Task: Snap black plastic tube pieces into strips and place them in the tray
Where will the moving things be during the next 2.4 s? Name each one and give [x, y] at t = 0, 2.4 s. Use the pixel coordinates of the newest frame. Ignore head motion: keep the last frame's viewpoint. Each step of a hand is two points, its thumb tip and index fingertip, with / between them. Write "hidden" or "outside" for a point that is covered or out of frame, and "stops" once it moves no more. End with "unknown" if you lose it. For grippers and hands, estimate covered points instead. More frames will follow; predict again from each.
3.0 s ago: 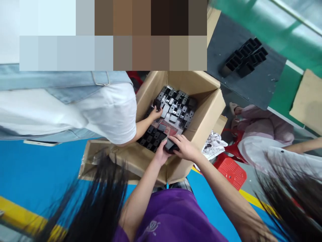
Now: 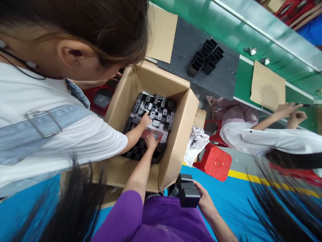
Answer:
bunch of black plastic tube pieces: [187, 192] outside
right hand: [186, 197]/[186, 182] outside/[236, 234]

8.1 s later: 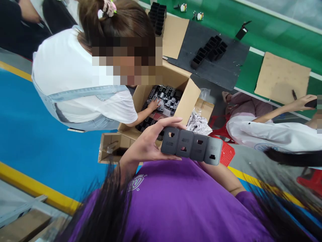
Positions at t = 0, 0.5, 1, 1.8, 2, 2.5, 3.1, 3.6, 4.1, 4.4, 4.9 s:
bunch of black plastic tube pieces: [192, 146] [192, 149] [185, 135] [179, 137] [178, 137] [176, 137] [173, 137] [173, 136] [174, 134] [175, 134] [177, 132]
left hand: [179, 167]/[184, 120] [180, 168]/[183, 122] [173, 163]/[170, 112] [180, 168]/[171, 115] [181, 165]/[168, 115] [177, 174]/[166, 122] [174, 178]/[160, 121] [171, 183]/[160, 117] [175, 173]/[159, 116] [174, 175]/[161, 115] [176, 171]/[163, 112]

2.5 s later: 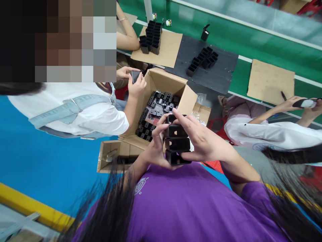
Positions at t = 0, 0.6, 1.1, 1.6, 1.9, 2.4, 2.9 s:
left hand: [180, 176]/[168, 126] [178, 179]/[162, 125] [175, 184]/[162, 122] [178, 174]/[161, 120] [177, 176]/[163, 120] [179, 173]/[164, 117] [176, 176]/[161, 117]
right hand: [178, 151]/[174, 109] [189, 146]/[185, 121] [186, 150]/[186, 128] [187, 150]/[186, 127] [190, 139]/[190, 126] [191, 135]/[191, 124] [189, 135]/[189, 123]

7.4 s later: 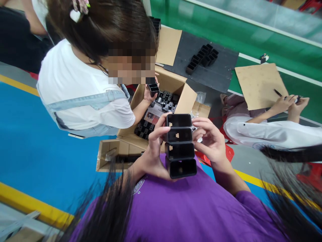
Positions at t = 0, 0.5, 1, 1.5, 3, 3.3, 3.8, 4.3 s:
left hand: [183, 180]/[168, 129] [182, 182]/[170, 134] [185, 175]/[175, 142] [185, 170]/[179, 145] [185, 168]/[186, 148] [184, 176]/[179, 138] [181, 184]/[173, 129] [173, 188]/[169, 124]
right hand: [191, 141]/[193, 127] [192, 139]/[194, 127] [192, 139]/[194, 127] [197, 141]/[201, 135] [184, 158]/[181, 159] [191, 157]/[188, 156] [199, 147]/[199, 131] [186, 159]/[185, 141]

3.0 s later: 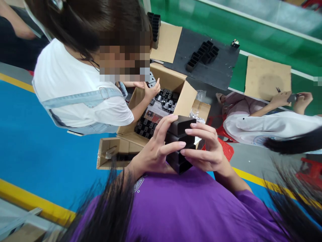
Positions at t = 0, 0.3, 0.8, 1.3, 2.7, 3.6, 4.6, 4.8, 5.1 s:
bunch of black plastic tube pieces: [180, 144] [180, 146] [181, 144] [178, 142] hidden [167, 139] [165, 164] [165, 175] [162, 178]
single black plastic tube piece: hidden hidden hidden hidden [182, 130] [184, 127] [184, 135] [186, 143] [187, 148]
left hand: [185, 165]/[186, 146] [184, 174]/[178, 136] [181, 182]/[173, 127] [173, 185]/[168, 122] unknown
right hand: [184, 156]/[181, 157] [191, 155]/[188, 154] [199, 146]/[199, 129] [186, 157]/[185, 139] [178, 141]/[193, 125] [179, 138]/[191, 124] [187, 149]/[190, 120] [185, 159]/[194, 128] [182, 162]/[194, 146]

